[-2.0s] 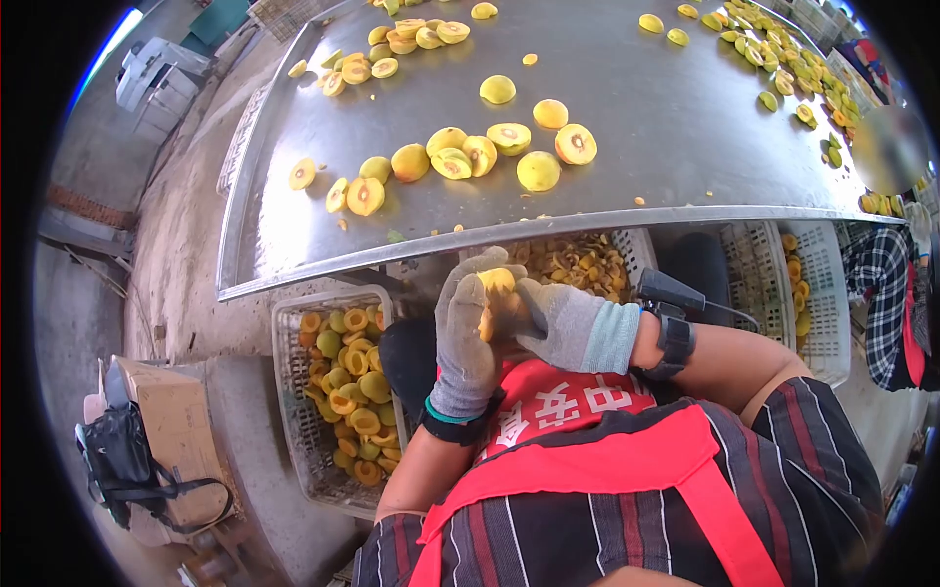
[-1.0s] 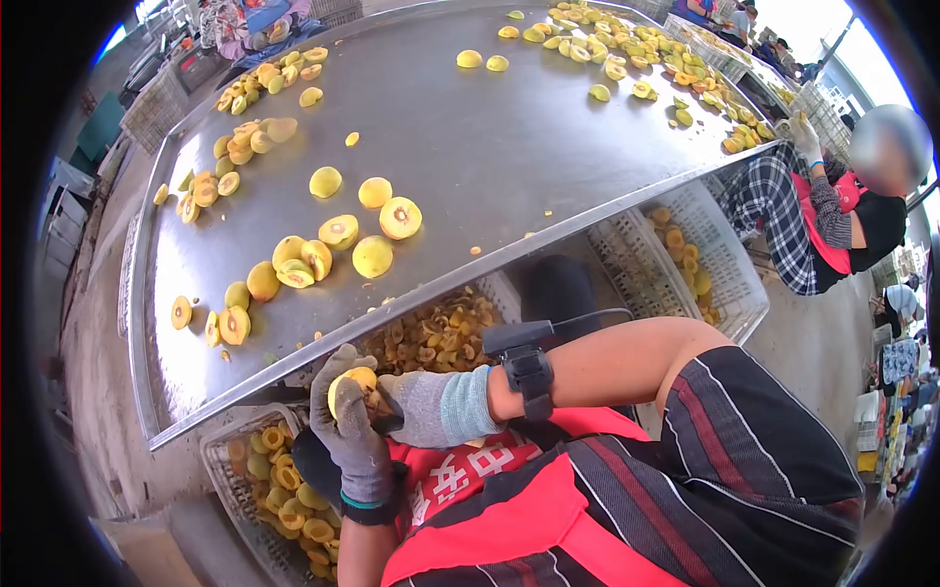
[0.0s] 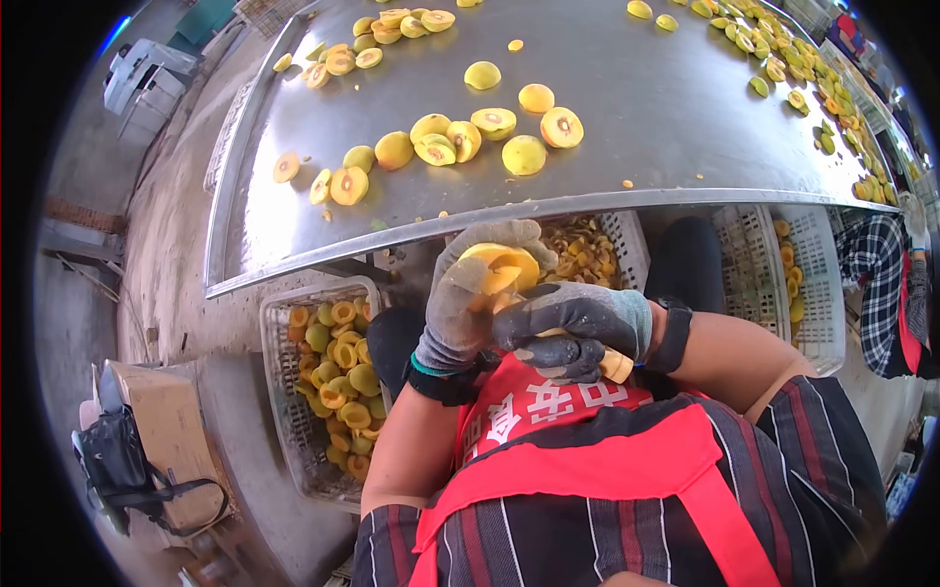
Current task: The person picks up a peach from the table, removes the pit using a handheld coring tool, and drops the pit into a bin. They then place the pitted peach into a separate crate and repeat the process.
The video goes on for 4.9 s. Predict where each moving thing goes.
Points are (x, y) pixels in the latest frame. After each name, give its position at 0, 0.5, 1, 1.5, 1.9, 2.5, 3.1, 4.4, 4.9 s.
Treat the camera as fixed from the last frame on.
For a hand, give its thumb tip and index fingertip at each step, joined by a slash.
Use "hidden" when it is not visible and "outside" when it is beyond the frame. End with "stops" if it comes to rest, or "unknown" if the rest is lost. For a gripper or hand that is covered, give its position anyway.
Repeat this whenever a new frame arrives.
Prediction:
wooden-handled coring tool: (558, 335) (563, 332) (566, 306) (564, 301) (542, 293) (520, 286) (518, 301) (605, 297) (638, 289)
yellow peach half: (499, 271) (420, 260) hidden hidden hidden hidden hidden hidden hidden
yellow peach half: (350, 185) (350, 185) (350, 185) (382, 199) (480, 279) (475, 276) (483, 276) hidden hidden
pale yellow peach half: (493, 123) (493, 123) (493, 123) (493, 123) (493, 123) (493, 123) (493, 123) (493, 123) (488, 97)
left hand: (483, 266)/(534, 235) (374, 253)/(421, 211) (328, 241)/(306, 223) (371, 184)/(369, 159) (502, 300)/(493, 245) (458, 276)/(480, 235) (485, 264)/(494, 238) (399, 254)/(369, 221) (537, 173)/(517, 138)
right hand: (510, 313)/(524, 340) (526, 346)/(533, 355) (544, 299)/(576, 311) (558, 318)/(561, 299) (517, 287)/(508, 284) (509, 306)/(497, 265) (504, 325)/(499, 309) (581, 245)/(588, 312) (617, 265)/(600, 290)

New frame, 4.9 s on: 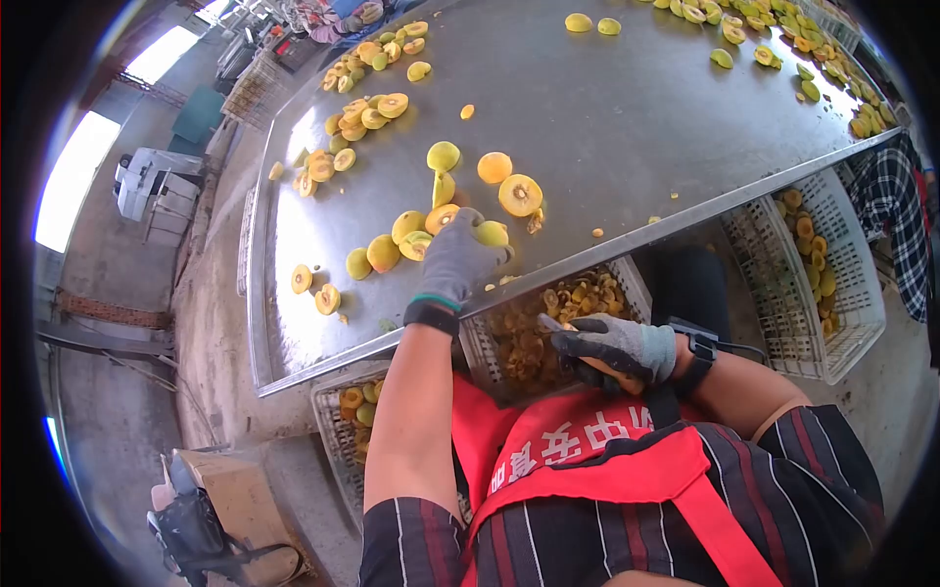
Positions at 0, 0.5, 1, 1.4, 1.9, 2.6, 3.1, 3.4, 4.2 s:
wooden-handled coring tool: (595, 360) (500, 326) (510, 354) (525, 379) (527, 396) (506, 374) (539, 406) (530, 407) (556, 354)
yellow-green peach half: (491, 235) (469, 329) (481, 345) (455, 357) (466, 363) (474, 350) (484, 367) (487, 357) hidden
left hand: (500, 254)/(476, 222) (434, 336)/(480, 302) (447, 332)/(479, 314) (397, 352)/(436, 313) (449, 364)/(446, 324) (478, 335)/(477, 319) (488, 377)/(501, 345) (464, 355)/(477, 325) (364, 400)/(351, 386)
right hand: (563, 347)/(564, 364) (499, 351)/(495, 326) (504, 376)/(499, 353) (492, 388)/(501, 382) (491, 408)/(492, 407) (494, 397)/(490, 380) (499, 419)/(518, 424) (491, 410)/(502, 418) (541, 374)/(543, 365)

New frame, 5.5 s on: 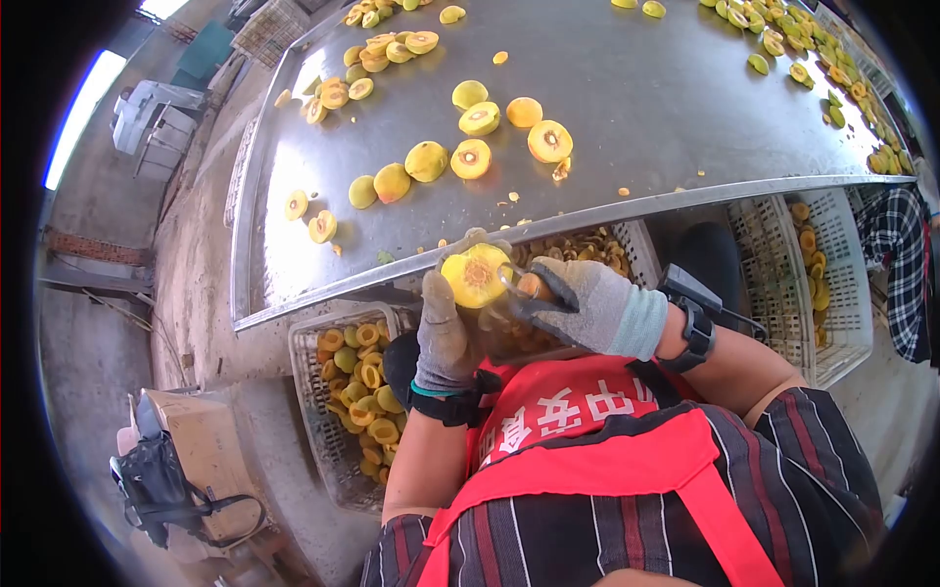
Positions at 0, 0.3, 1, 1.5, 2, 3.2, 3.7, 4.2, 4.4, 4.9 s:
wooden-handled coring tool: (533, 286) (528, 283) (520, 317) (566, 335) (598, 322) (556, 260) (531, 287) (539, 321) (538, 323) (575, 329)
yellow-green peach half: (476, 274) (487, 284) (511, 306) (514, 274) (376, 342) hidden hidden hidden hidden hidden
yellow peach half: (470, 158) (470, 158) (470, 158) (470, 158) (470, 158) (507, 275) (502, 282) (520, 298) (524, 301) (535, 275)
left hand: (436, 273)/(484, 239) (429, 268)/(488, 241) (504, 263)/(524, 271) (498, 243)/(533, 245) (349, 316)/(370, 310) (457, 265)/(515, 238) (464, 272)/(494, 243) (493, 266)/(514, 255) (525, 273)/(539, 268) (522, 239)/(540, 238)
right hand: (524, 309)/(527, 278) (518, 312)/(527, 283) (516, 345)/(518, 321) (521, 306)/(530, 339) (559, 295)/(578, 335) (520, 273)/(522, 254) (529, 314)/(535, 281) (521, 339)/(523, 324) (521, 348)/(533, 338) (532, 329)/(541, 339)

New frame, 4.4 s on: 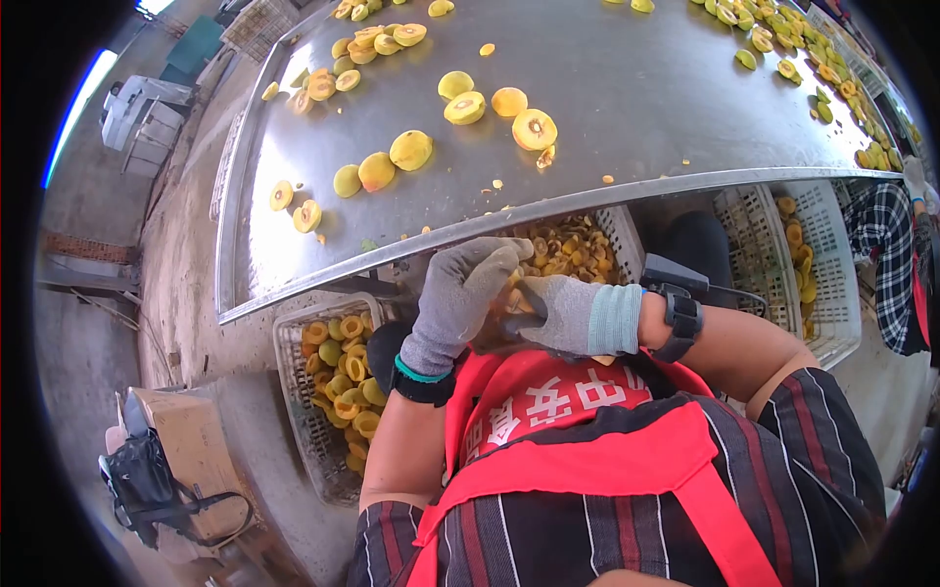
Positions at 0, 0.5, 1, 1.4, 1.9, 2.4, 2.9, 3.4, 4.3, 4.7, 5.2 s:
wooden-handled coring tool: (521, 305) (559, 311) (569, 304) (557, 308) (570, 300) (571, 270) (534, 240) (514, 262) (514, 278) (495, 279) (512, 316)
yellow peach half: (507, 282) (518, 255) (524, 234) (501, 237) hidden hidden hidden hidden hidden hidden hidden
large yellow peach half: (411, 150) (411, 150) (411, 150) (411, 150) (411, 150) (448, 167) (463, 239) (467, 261) (460, 272) (459, 277) (474, 290)
left hand: (508, 254)/(522, 250) (506, 220)/(523, 221) (508, 209)/(520, 199) (459, 208)/(499, 194) (339, 317)/(322, 296) (449, 179)/(428, 146) (409, 226)/(447, 194) (423, 250)/(454, 212) (434, 268)/(442, 216) (443, 278)/(442, 226) (470, 287)/(496, 253)
right hand: (504, 330)/(517, 321) (516, 311)/(525, 322) (523, 287)/(533, 307) (517, 284)/(526, 313) (543, 264)/(562, 312) (556, 278)/(567, 292) (516, 257)/(513, 263) (504, 287)/(514, 265) (500, 306)/(499, 267) (494, 308)/(489, 282) (497, 337)/(493, 330)

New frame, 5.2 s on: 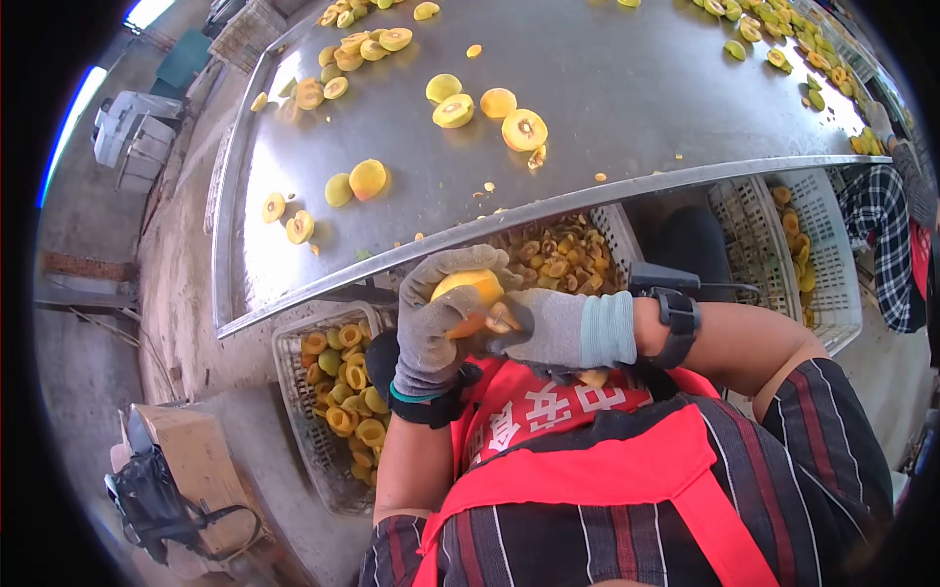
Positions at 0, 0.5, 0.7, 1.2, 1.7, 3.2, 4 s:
wooden-handled coring tool: (508, 321) (517, 313) (516, 319) (513, 357) (497, 342) (460, 256) (485, 298)
large yellow peach half: (467, 298) (472, 276) (487, 280) (446, 272) (342, 339) hidden hidden
red-blushed peach half: (369, 179) (369, 179) (369, 179) (369, 179) (369, 179) (421, 267) (446, 272)
left hand: (463, 296)/(489, 259) (487, 266)/(492, 239) (483, 270)/(501, 246) (471, 277)/(466, 257) (337, 327)/(329, 310) (362, 260)/(416, 227) (447, 264)/(451, 242)
right hand: (493, 344)/(490, 336) (506, 344)/(500, 335) (506, 344)/(487, 324) (472, 330)/(480, 338) (468, 322)/(480, 337) (461, 289)/(455, 243) (477, 326)/(481, 291)

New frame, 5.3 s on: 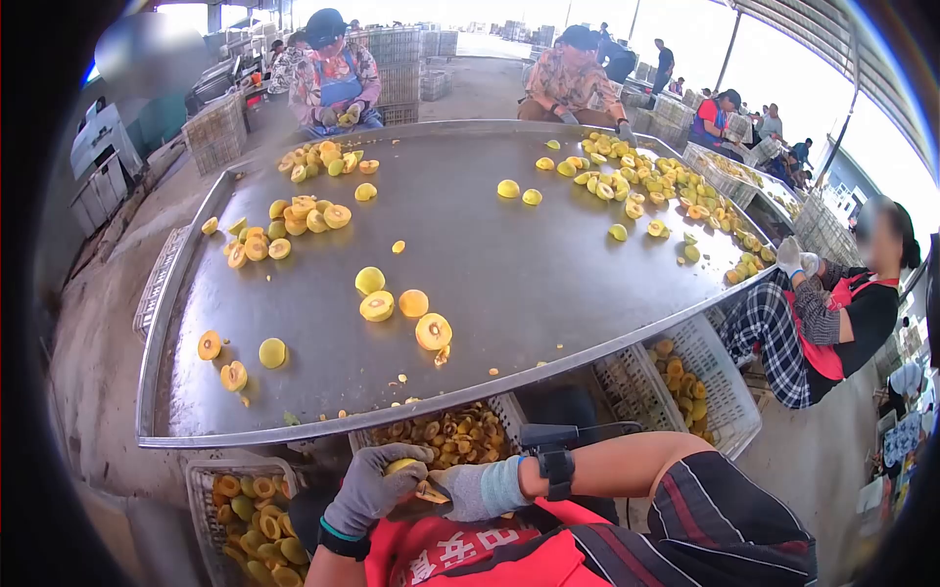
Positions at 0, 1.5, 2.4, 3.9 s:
wooden-handled coring tool: (433, 492) (410, 481) (453, 445) (399, 460)
red-blushed peach half: (405, 470) (303, 466) hidden hidden
small greenish peach half: (273, 352) (273, 352) (299, 371) (376, 438)
left hand: (419, 469)/(427, 461) (263, 452)/(283, 428) (303, 380)/(300, 359) (375, 424)/(383, 416)
right hand: (433, 510)/(420, 495) (411, 505)/(414, 500) (443, 455)/(445, 464) (400, 483)/(404, 461)

